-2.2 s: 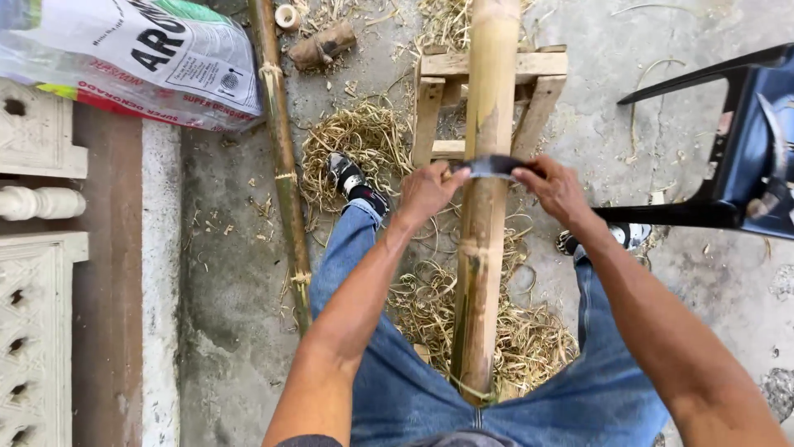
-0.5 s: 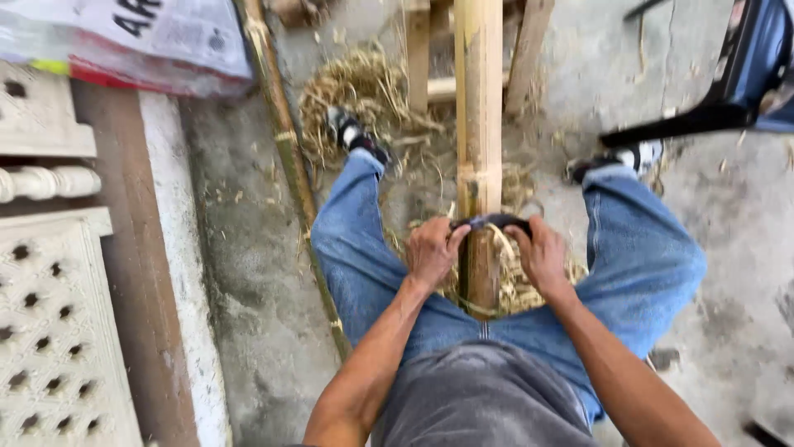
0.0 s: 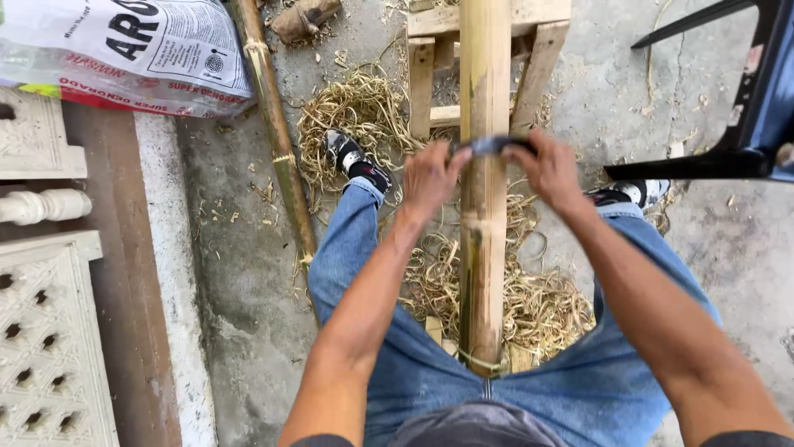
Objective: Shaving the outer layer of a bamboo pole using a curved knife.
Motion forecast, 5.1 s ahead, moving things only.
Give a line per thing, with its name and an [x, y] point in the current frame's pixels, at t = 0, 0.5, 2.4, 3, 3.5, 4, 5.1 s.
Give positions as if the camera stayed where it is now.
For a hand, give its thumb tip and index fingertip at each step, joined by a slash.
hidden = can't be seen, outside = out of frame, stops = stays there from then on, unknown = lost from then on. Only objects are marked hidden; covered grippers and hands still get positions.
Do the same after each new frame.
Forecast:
curved knife: [491, 145] [498, 14] [489, 36] [494, 181] [484, 314] [489, 193] [495, 235]
left hand: [469, 155]/[450, 165] [471, 10]/[458, 26] [464, 39]/[449, 53] [469, 192]/[448, 196] [465, 319]/[445, 322] [462, 206]/[444, 212] [474, 245]/[453, 248]

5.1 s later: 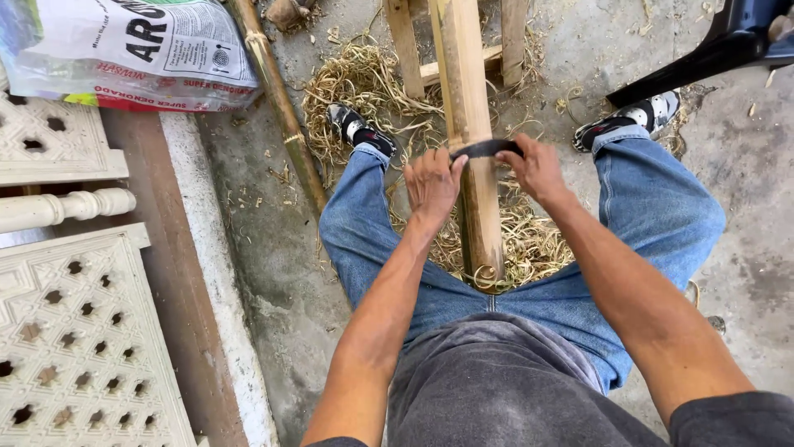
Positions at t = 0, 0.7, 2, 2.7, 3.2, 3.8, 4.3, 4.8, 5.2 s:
curved knife: [486, 148] [480, 142] outside [475, 191] [458, 101] [462, 91] [465, 82] [475, 177] [464, 120]
left hand: [466, 158]/[447, 166] [460, 158]/[442, 162] [436, 7]/[436, 13] [451, 199]/[437, 206] [436, 112]/[428, 121] [421, 18]/[418, 14] [443, 98]/[433, 110] [449, 185]/[440, 191] [442, 136]/[434, 146]
right hand: [497, 152]/[511, 152] [493, 154]/[504, 154] outside [491, 194]/[513, 202] [476, 99]/[495, 106] outside [478, 84]/[506, 85] [487, 176]/[510, 178] [483, 123]/[503, 126]

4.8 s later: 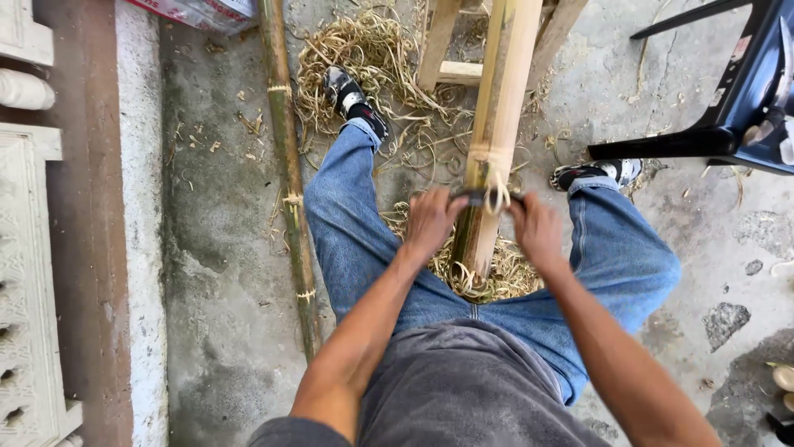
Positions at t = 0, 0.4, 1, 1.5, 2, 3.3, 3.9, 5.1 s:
curved knife: [491, 197] [498, 142] [483, 226] [505, 134] [484, 241] [418, 132] [375, 114] [513, 70]
thick, partly shaved bamboo pole: [495, 134] [495, 134] [495, 134] [495, 134] [495, 134] [495, 134] [501, 88] [492, 120]
left hand: [465, 199]/[451, 201] [474, 150]/[458, 157] [459, 222]/[444, 227] [480, 139]/[463, 140] [461, 240]/[443, 239] [387, 193]/[385, 204] [340, 170]/[343, 183] [484, 75]/[465, 88]
right hand: [505, 200]/[522, 208] [516, 150]/[530, 158] [499, 232]/[514, 238] [516, 142]/[537, 145] [499, 251]/[513, 254] [509, 212]/[521, 204] [459, 203]/[501, 197] [535, 69]/[540, 70]

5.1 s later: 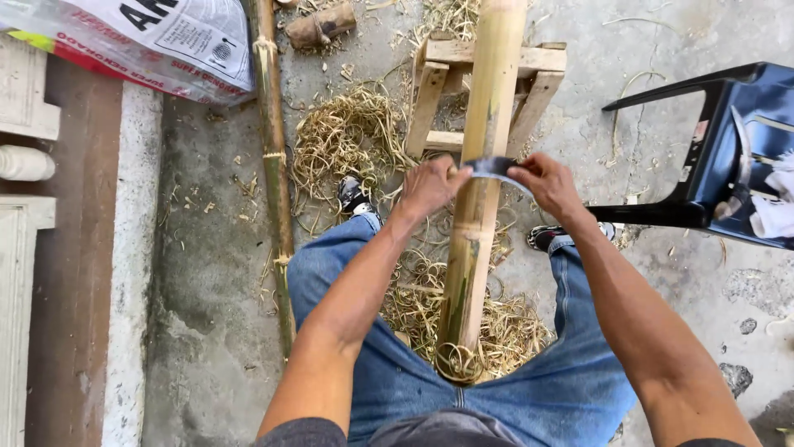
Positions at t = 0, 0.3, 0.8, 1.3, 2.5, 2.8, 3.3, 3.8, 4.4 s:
curved knife: [494, 166] [506, 66] [498, 127] [494, 213] [496, 123] [510, 71] [499, 180] [479, 245] [509, 108]
left hand: [467, 169]/[449, 179] [479, 73]/[460, 85] [477, 130]/[457, 133] [468, 221]/[449, 223] [474, 129]/[456, 136] [489, 77]/[469, 79] [477, 184]/[457, 185] [460, 247]/[443, 253] [483, 114]/[464, 119]
right hand: [514, 167]/[519, 166] [521, 77]/[532, 81] [511, 134]/[531, 145] [502, 222]/[526, 230] [510, 123]/[512, 125] [522, 83]/[530, 74] [506, 187]/[523, 192] [497, 260]/[500, 263] [521, 113]/[527, 116]

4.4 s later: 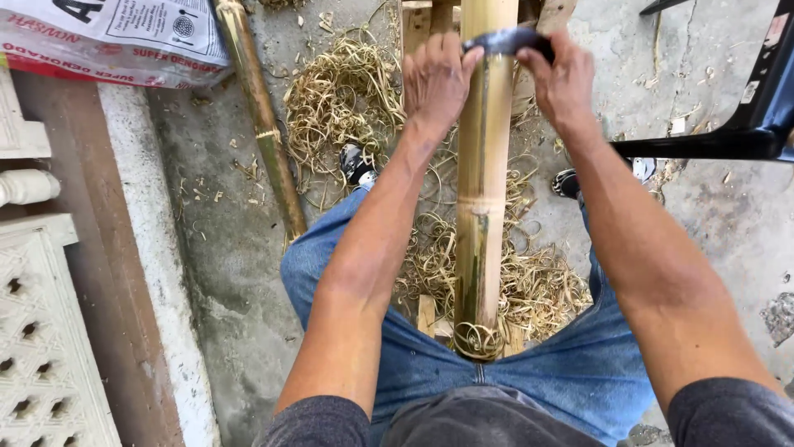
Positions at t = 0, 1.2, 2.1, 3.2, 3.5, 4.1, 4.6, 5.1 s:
curved knife: [509, 41] outside [488, 210] [487, 153] [487, 223] [487, 18] [490, 217] [487, 17]
left hand: [477, 55]/[456, 65] [461, 2]/outside [460, 212]/[444, 214] [458, 162]/[443, 168] [455, 222]/[443, 225] [457, 28]/[443, 34] [459, 217]/[448, 218] [459, 28]/[442, 31]

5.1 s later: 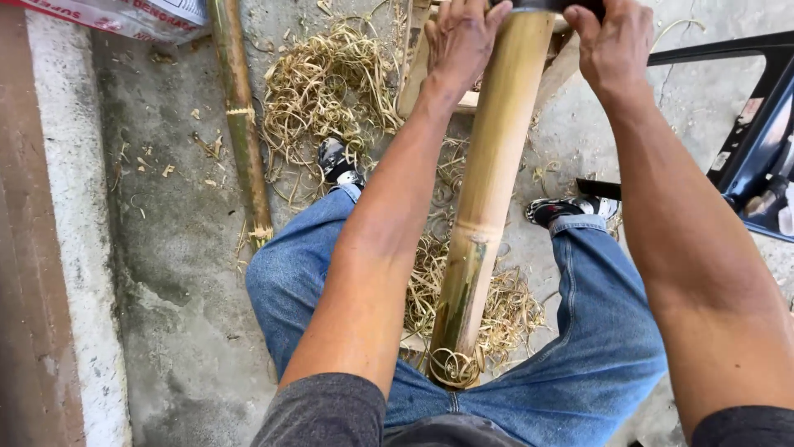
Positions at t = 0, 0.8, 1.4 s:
curved knife: [542, 4] [493, 259] [505, 213]
left hand: [506, 11]/[484, 12] [461, 256]/[443, 262] [471, 229]/[457, 245]
right hand: [573, 11]/[582, 8] [514, 265]/[520, 273] [536, 208]/[546, 213]

